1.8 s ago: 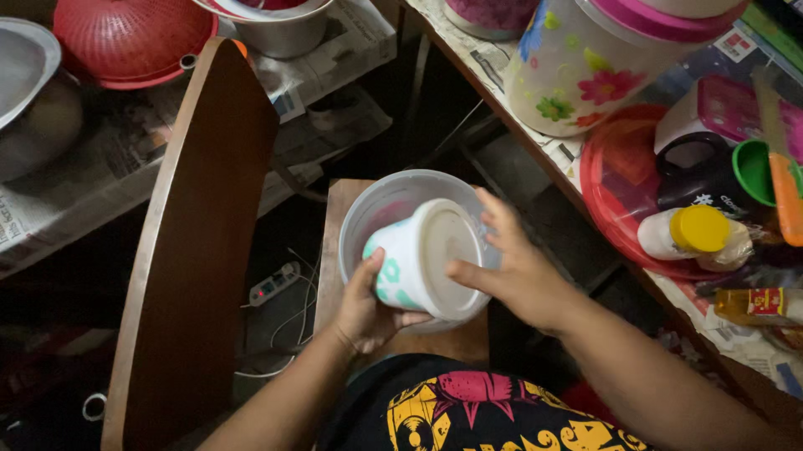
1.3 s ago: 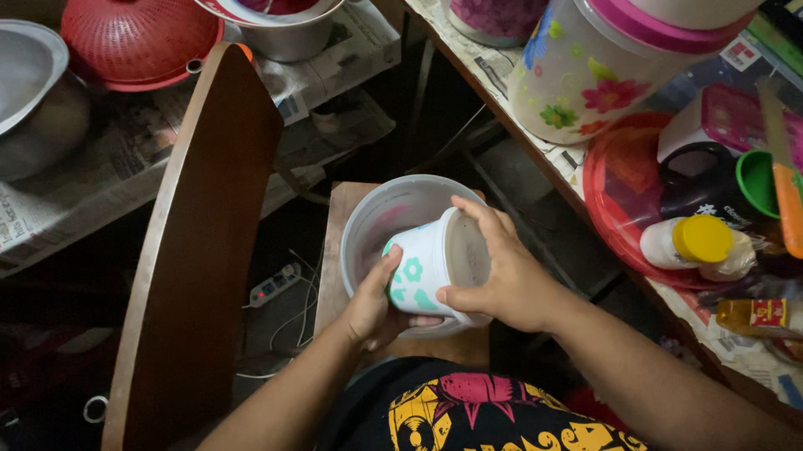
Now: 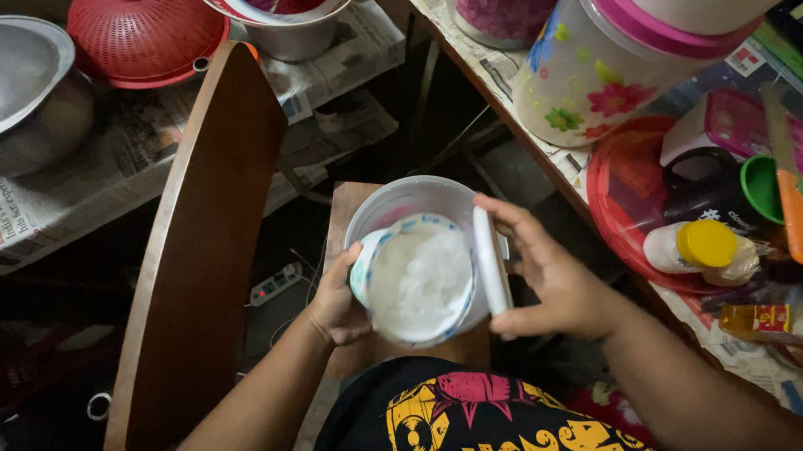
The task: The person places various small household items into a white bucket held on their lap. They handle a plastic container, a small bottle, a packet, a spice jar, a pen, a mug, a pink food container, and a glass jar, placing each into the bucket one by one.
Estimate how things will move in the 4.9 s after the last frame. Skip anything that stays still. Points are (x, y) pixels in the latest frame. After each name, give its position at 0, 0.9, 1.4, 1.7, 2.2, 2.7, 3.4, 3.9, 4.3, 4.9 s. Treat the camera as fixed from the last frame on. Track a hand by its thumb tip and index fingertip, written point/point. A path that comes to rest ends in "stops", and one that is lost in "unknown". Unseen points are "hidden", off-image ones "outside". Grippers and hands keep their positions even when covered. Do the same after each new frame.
white plastic tub with green flower print: (412, 276) (421, 264) (420, 265) (413, 258) (419, 238) (419, 249) (414, 243) (414, 250) (418, 264) (424, 264)
round white tub lid: (492, 263) (463, 263) (460, 267) (450, 261) (459, 233) (457, 243) (452, 236) (456, 245) (461, 260) (468, 263)
left hand: (354, 242)/(404, 249) (387, 231)/(420, 243) (388, 227)/(420, 243) (373, 225)/(412, 236) (381, 210)/(423, 227) (379, 223)/(420, 237) (372, 228)/(421, 237) (375, 234)/(420, 236) (382, 239)/(419, 246) (389, 243)/(422, 246)
right hand: (498, 332)/(482, 201) (449, 324)/(438, 207) (441, 343)/(443, 214) (444, 340)/(431, 197) (437, 298)/(450, 177) (473, 323)/(439, 182) (441, 290)/(462, 170) (437, 310)/(453, 178) (437, 301)/(461, 182) (437, 281)/(471, 192)

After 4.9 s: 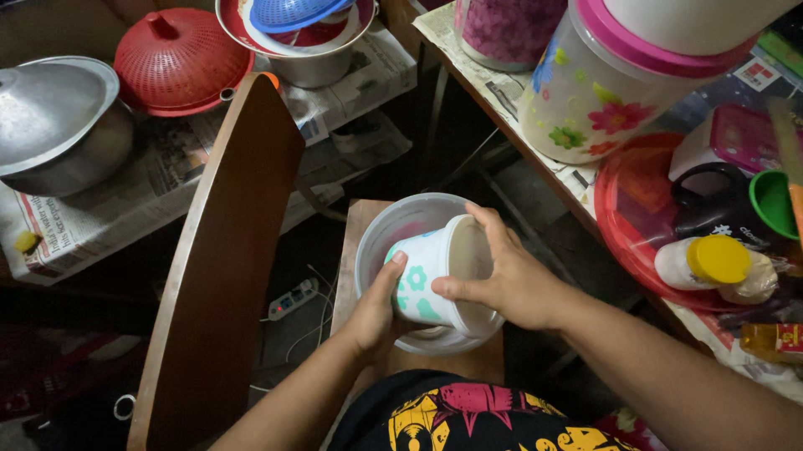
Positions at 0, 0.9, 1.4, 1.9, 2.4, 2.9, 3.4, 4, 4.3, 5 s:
white plastic tub with green flower print: (430, 276) (447, 264) (445, 259) (460, 271) (483, 269) (480, 271) (486, 271) (494, 273) (493, 278) (493, 258)
round white tub lid: (472, 273) (454, 255) (446, 250) (452, 262) (456, 251) (447, 251) (450, 252) (445, 248) (457, 255) (456, 245)
left hand: (396, 256)/(430, 258) (406, 251)/(420, 238) (403, 239)/(411, 237) (484, 333)/(426, 205) (482, 306)/(426, 200) (466, 297)/(423, 202) (476, 300)/(428, 194) (469, 275)/(436, 191) (488, 299)/(433, 200) (472, 244)/(410, 171)
right hand: (441, 290)/(474, 205) (457, 267)/(490, 193) (496, 243)/(464, 230) (490, 262)/(484, 237) (531, 232)/(463, 239) (519, 236)/(469, 222) (520, 241)/(473, 231) (542, 242)/(482, 231) (526, 248)/(471, 248) (537, 224)/(471, 221)

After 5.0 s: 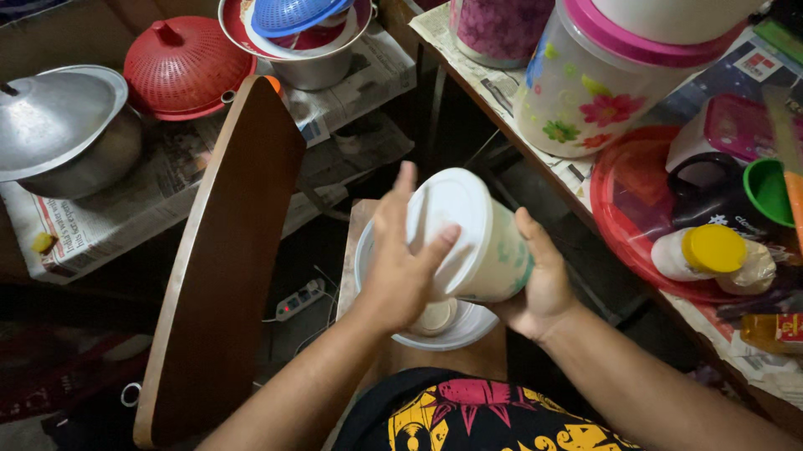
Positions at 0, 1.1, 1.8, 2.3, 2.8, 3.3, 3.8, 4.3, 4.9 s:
white plastic tub with green flower print: (487, 247) (488, 250) (491, 246) (486, 258) (463, 259) (458, 254) (469, 246) (453, 250) (481, 250)
round white tub lid: (448, 233) (451, 239) (453, 239) (466, 258) (456, 253) (456, 246) (469, 239) (446, 237) (478, 246)
translucent white bucket: (430, 272) (430, 272) (430, 272) (430, 272) (430, 272) (430, 272) (430, 265) (459, 253) (486, 267)
left hand: (463, 231)/(404, 160) (471, 278)/(409, 198) (475, 294)/(409, 187) (456, 313)/(408, 159) (416, 239)/(425, 235) (425, 238)/(401, 208) (380, 304)/(358, 266) (386, 285)/(364, 252) (406, 295)/(384, 262)
right hand: (529, 211)/(465, 210) (524, 211)/(468, 218) (522, 199)/(465, 209) (520, 207)/(459, 222) (506, 222)/(472, 233) (492, 246)/(459, 236) (502, 241)/(475, 240) (466, 234)/(468, 235) (508, 246)/(513, 224)

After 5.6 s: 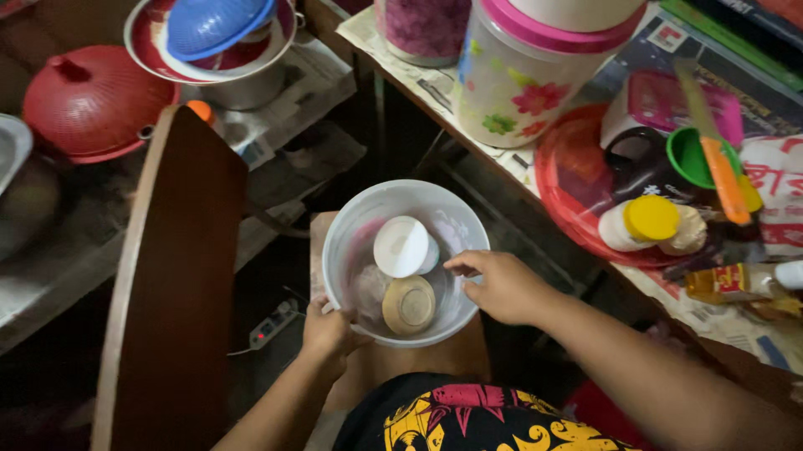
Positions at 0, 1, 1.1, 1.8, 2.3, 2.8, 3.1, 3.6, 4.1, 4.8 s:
translucent white bucket: (405, 263) (403, 269) (397, 270) (397, 270) (397, 270) (397, 270) (397, 270) (400, 274) (423, 277) (461, 265)
small jar with yellow cap: (637, 223) (627, 227) (625, 217) (441, 274) (427, 275) (421, 281) (419, 278) (433, 283) (432, 277) (390, 257)
left hand: (354, 313)/(335, 293) (357, 285)/(320, 252) (373, 278)/(340, 240) (424, 258)/(455, 274) (389, 248)/(440, 284) (385, 260)/(419, 273) (380, 262)/(409, 265) (333, 286)/(284, 271) (364, 321)/(347, 290) (380, 325)/(357, 278)
right hand: (465, 284)/(448, 264) (639, 230)/(621, 194) (633, 238)/(629, 189) (459, 250)/(466, 247) (429, 264)/(441, 240) (423, 263)/(435, 255) (421, 256)/(432, 252) (433, 288)/(447, 258) (434, 292)/(438, 256) (413, 271)/(413, 244)

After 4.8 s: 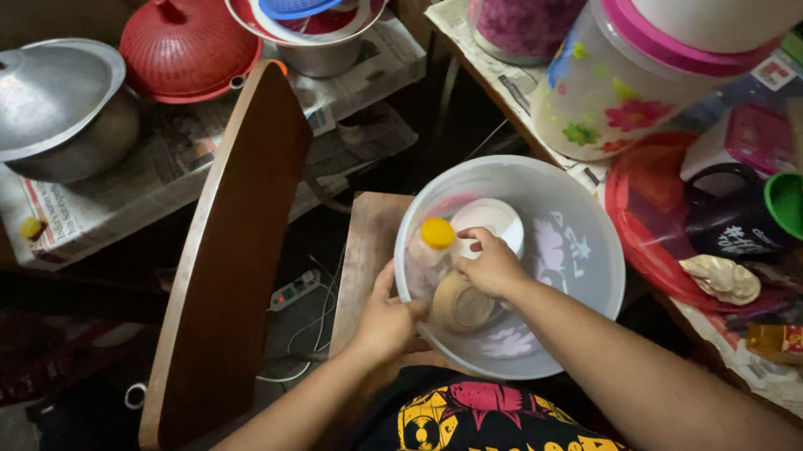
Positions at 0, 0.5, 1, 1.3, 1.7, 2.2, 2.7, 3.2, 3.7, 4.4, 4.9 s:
translucent white bucket: (509, 267) (448, 244) (448, 247) (442, 246) (448, 247) (454, 246) stops
small jar with yellow cap: (432, 246) (405, 247) stops
small cream-colored plastic packet: (721, 278) (721, 278) (721, 278) (715, 268) (708, 257) (656, 219) (500, 256) (491, 272) (483, 263) (492, 269) (489, 267)
left hand: (426, 312)/(406, 261) (395, 293)/(385, 266) (402, 295)/(389, 265) (400, 294)/(389, 268) (392, 267)/(364, 244) (465, 265)/(437, 211) (498, 275)/(493, 264) (490, 285)/(487, 284) (476, 268)/(478, 261) (454, 262)/(461, 249) (468, 260)/(468, 257)
right hand: (460, 264)/(463, 237) (476, 302)/(475, 292) (521, 302)/(520, 296) (694, 264)/(679, 236) (731, 264)/(720, 258) (677, 237)/(664, 227) (532, 250)/(528, 226) (507, 277)/(495, 267) (510, 282)/(517, 246) (520, 286)/(516, 266) (516, 277)/(507, 253)

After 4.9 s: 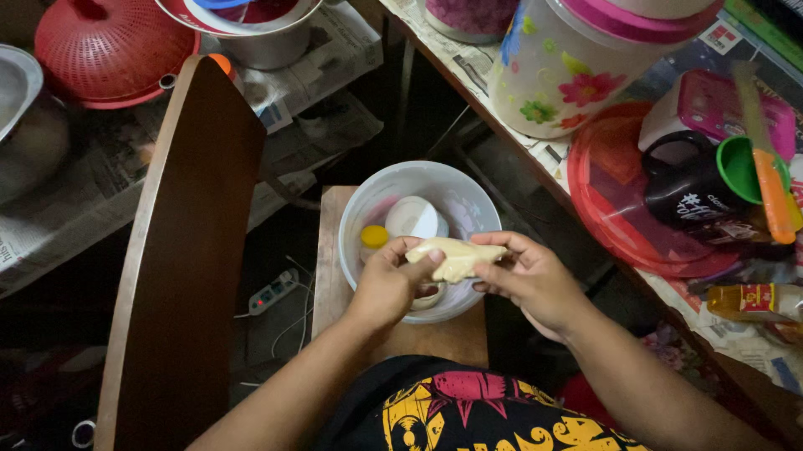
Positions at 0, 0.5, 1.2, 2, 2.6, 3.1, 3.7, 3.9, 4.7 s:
small cream-colored plastic packet: (455, 258) (478, 261) hidden hidden (510, 257) (510, 257) hidden hidden hidden
small oil bottle with white cap and red label: (757, 299) (757, 299) (757, 299) (757, 299) (719, 292) (749, 303) (524, 281) (496, 275) (440, 277)
left hand: (435, 253)/(435, 249) (413, 257)/(413, 249) (466, 261)/(462, 250) (585, 275)/(558, 273) (681, 301)/(673, 289) (535, 196)/(524, 203) (541, 312)/(547, 256) (507, 306)/(511, 253) (373, 261)/(369, 237)
right hand: (482, 266)/(473, 242) (479, 263)/(492, 247) (486, 286)/(481, 272) (704, 261)/(717, 245) outside outside (603, 285)/(595, 245) (562, 277)/(552, 239) (451, 278)/(440, 263)

